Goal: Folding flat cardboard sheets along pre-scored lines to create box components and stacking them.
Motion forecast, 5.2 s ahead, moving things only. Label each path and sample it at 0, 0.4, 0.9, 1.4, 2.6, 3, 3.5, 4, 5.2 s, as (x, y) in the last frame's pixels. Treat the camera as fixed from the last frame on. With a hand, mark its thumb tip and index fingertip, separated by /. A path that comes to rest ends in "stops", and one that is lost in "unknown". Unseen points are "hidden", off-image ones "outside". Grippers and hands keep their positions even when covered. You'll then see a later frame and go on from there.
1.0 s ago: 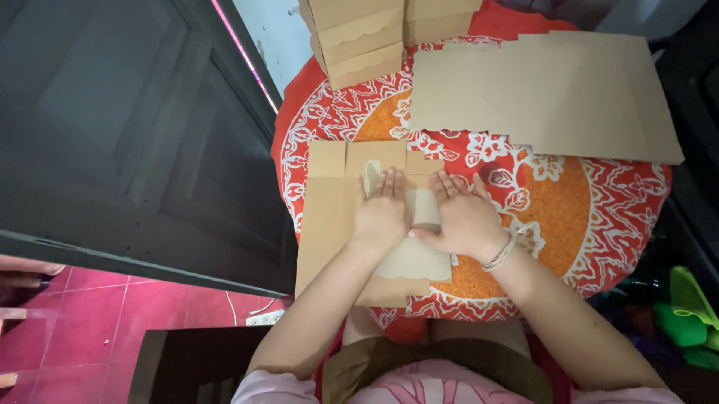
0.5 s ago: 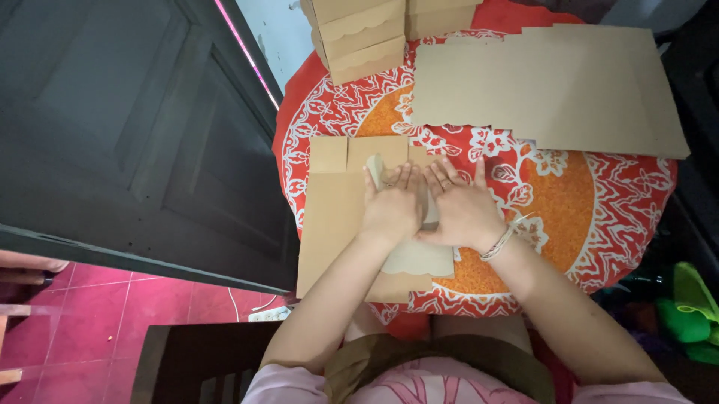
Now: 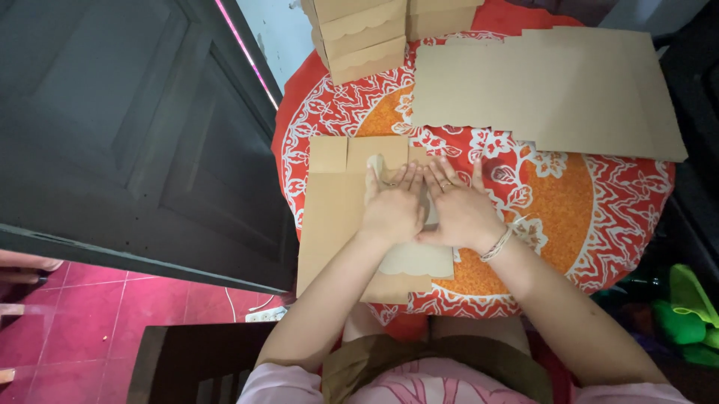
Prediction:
brown cardboard box blank with scalloped flap: (376, 221) (376, 220) (377, 220) (380, 220) (378, 219) (378, 217) (376, 219) (378, 219) (410, 220)
left hand: (419, 207)/(420, 170) (415, 207)/(412, 169) (388, 184)/(365, 153) (382, 182)/(371, 144) (367, 177)/(376, 167) (372, 190)/(373, 169) (370, 191)/(371, 171) (370, 197)/(372, 166) (402, 206)/(408, 175)
right hand: (414, 239)/(428, 171) (414, 239)/(439, 172) (419, 211)/(420, 183) (409, 199)/(400, 172) (379, 195)/(376, 176) (375, 195)/(379, 173) (375, 195)/(379, 177) (376, 199)/(376, 170) (546, 120)/(528, 130)

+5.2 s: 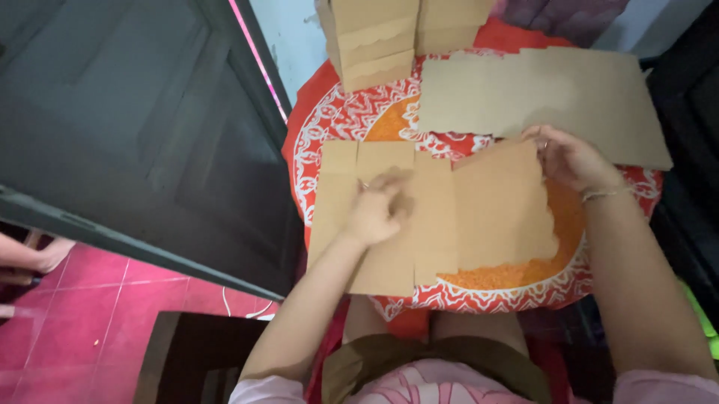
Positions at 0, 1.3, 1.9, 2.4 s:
left hand: (407, 203)/(413, 175) (510, 206)/(515, 177) (512, 204)/(508, 169) (510, 189)/(495, 148)
right hand: (541, 127)/(525, 136) (528, 203)/(528, 184) (524, 204)/(530, 181) (541, 175)/(538, 178)

